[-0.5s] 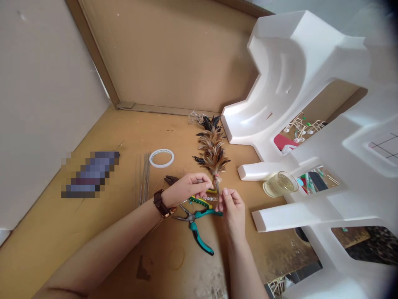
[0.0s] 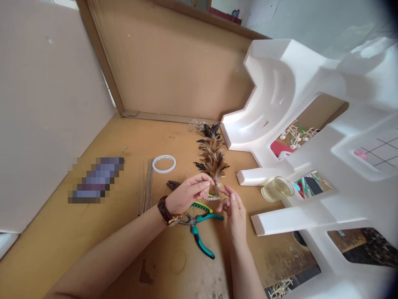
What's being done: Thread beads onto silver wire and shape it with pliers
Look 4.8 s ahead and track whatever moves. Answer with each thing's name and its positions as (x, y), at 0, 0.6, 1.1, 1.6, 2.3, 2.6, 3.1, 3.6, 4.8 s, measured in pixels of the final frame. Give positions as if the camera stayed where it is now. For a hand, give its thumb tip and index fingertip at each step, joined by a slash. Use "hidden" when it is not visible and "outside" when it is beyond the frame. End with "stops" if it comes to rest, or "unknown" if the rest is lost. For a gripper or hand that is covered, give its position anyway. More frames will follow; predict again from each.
teal-handled needle-nose pliers: (196, 228) (194, 227) (216, 227) (235, 208) (233, 207) (234, 207) (228, 198) (229, 222) (206, 236)
beaded silver wire: (212, 198) (189, 185) (188, 186) (201, 188) (201, 190) (202, 190) (197, 195) (197, 193) (210, 197)
left hand: (210, 182)/(212, 184) (187, 164)/(191, 166) (192, 169)/(195, 171) (204, 181)/(206, 185) (206, 183)/(208, 187) (208, 184)/(207, 188) (208, 182)/(204, 187) (199, 173)/(202, 176) (211, 190)/(212, 195)
right hand: (232, 196)/(226, 188) (201, 251)/(203, 216) (219, 238)/(213, 230) (236, 222)/(232, 216) (234, 220)/(229, 210) (235, 219)/(230, 210) (239, 207)/(233, 185) (235, 235)/(230, 214) (216, 201)/(212, 203)

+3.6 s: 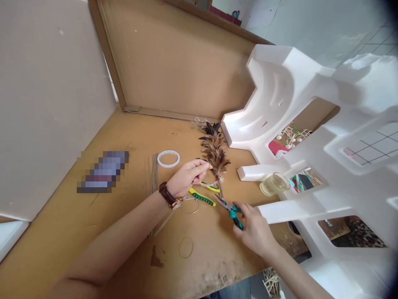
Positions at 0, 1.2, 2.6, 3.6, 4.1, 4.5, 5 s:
teal-handled needle-nose pliers: (233, 212) (217, 219) (217, 219) (215, 219) (248, 204) (245, 201) (245, 202)
beaded silver wire: (207, 184) (220, 186) (221, 191) (211, 192) (215, 188) (220, 183) (222, 183)
left hand: (209, 166)/(211, 168) (220, 180)/(221, 185) (216, 177)/(226, 175) (216, 175)/(227, 179) (216, 177)/(226, 177) (218, 182)/(229, 180) (219, 186)/(231, 181)
right hand: (238, 223)/(233, 204) (225, 190)/(222, 191) (234, 194)/(226, 195) (221, 230)/(219, 214) (256, 215)/(249, 204) (252, 210)/(249, 203) (252, 210)/(250, 202)

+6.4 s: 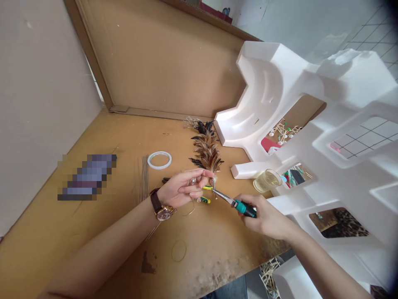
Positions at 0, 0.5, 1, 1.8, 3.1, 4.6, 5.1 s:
teal-handled needle-nose pliers: (239, 207) (240, 208) (238, 209) (235, 210) (200, 225) stops
beaded silver wire: (198, 181) (198, 182) (198, 181) (195, 179) (203, 190) (191, 197) (198, 203)
left hand: (201, 173)/(212, 177) (202, 174)/(213, 179) (203, 173)/(213, 177) (200, 169)/(210, 171) (205, 176)/(212, 176) (184, 190)/(187, 197) (190, 197)/(194, 202)
right hand: (249, 219)/(239, 215) (247, 221)/(238, 217) (245, 221)/(234, 217) (243, 223)/(229, 211) (216, 182)/(214, 181) (198, 187)/(194, 189) (202, 188)/(198, 191)

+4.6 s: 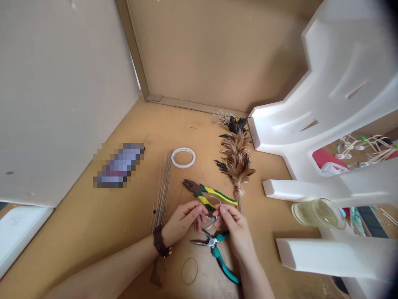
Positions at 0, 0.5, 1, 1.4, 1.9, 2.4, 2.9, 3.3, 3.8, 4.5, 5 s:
beaded silver wire: (211, 218) (218, 228) (219, 233) (217, 225) (204, 232) (204, 236) (208, 229) stops
pile of straight silver wires: (162, 190) (162, 190) (162, 190) (162, 190) (162, 190) (155, 222) (156, 211) (156, 209) (156, 213) (156, 211) (154, 216)
left hand: (204, 207)/(206, 215) (210, 219)/(213, 223) (166, 190)/(166, 195) (170, 232)/(174, 234) (192, 222)/(190, 224) (173, 191)/(167, 193) (160, 189)/(157, 189) (157, 186)/(159, 185) (169, 190)/(170, 191) (172, 188)/(169, 186) (172, 193)/(172, 194)
right hand: (221, 207)/(215, 207) (226, 209)/(220, 210) (227, 213)/(221, 217) (231, 209)/(228, 206) (208, 228)/(203, 221) (205, 228)/(204, 225) (212, 219)/(210, 216) stops

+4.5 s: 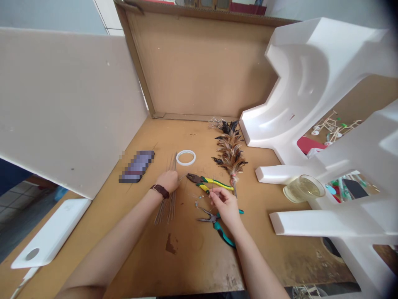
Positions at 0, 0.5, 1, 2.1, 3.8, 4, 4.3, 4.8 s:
beaded silver wire: (208, 202) (209, 202) (210, 202) (213, 201) (218, 203) (222, 203) (222, 202) (227, 186)
yellow-green combination pliers: (205, 182) (205, 182) (205, 182) (205, 182) (205, 182) (205, 182) (212, 185) (220, 174)
pile of straight silver wires: (167, 199) (166, 201) (171, 174) stops
few long silver wire strands: hidden (170, 182) (178, 157) (215, 157) (237, 153) (245, 167) (255, 163) (251, 161)
left hand: (179, 180)/(176, 180) (179, 183)/(179, 184) (177, 165)/(175, 163) (216, 168)/(214, 167) unknown
right hand: (211, 192)/(210, 192) (211, 192)/(210, 192) (212, 192)/(211, 192) (216, 192)/(214, 194) (224, 187)/(221, 184) (232, 184)/(230, 180) (237, 181)/(234, 178) (236, 181)/(232, 178)

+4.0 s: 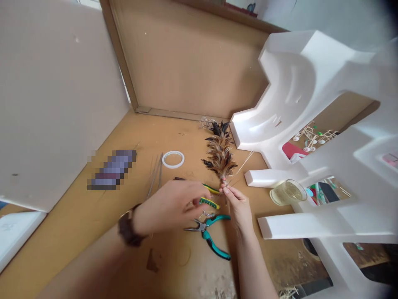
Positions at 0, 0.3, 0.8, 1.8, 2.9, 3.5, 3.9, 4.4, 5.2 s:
beaded silver wire: (213, 211) (213, 210) (219, 192) (214, 194) (216, 192) (216, 193) (217, 192) (215, 192) (215, 189)
yellow-green combination pliers: (204, 196) (201, 191) (210, 179) (208, 173) stops
few long silver wire strands: (238, 172) (248, 168) (244, 166) (224, 163) (225, 162) (210, 148) (207, 149) (211, 167) (214, 182)
right hand: (224, 190)/(222, 186) (229, 187)/(226, 184) (228, 187)/(224, 184) (213, 195)/(209, 198) (212, 194)/(207, 198) (209, 201)/(205, 204) (213, 194)/(213, 206) (214, 194)/(210, 194) (214, 194)/(208, 191)

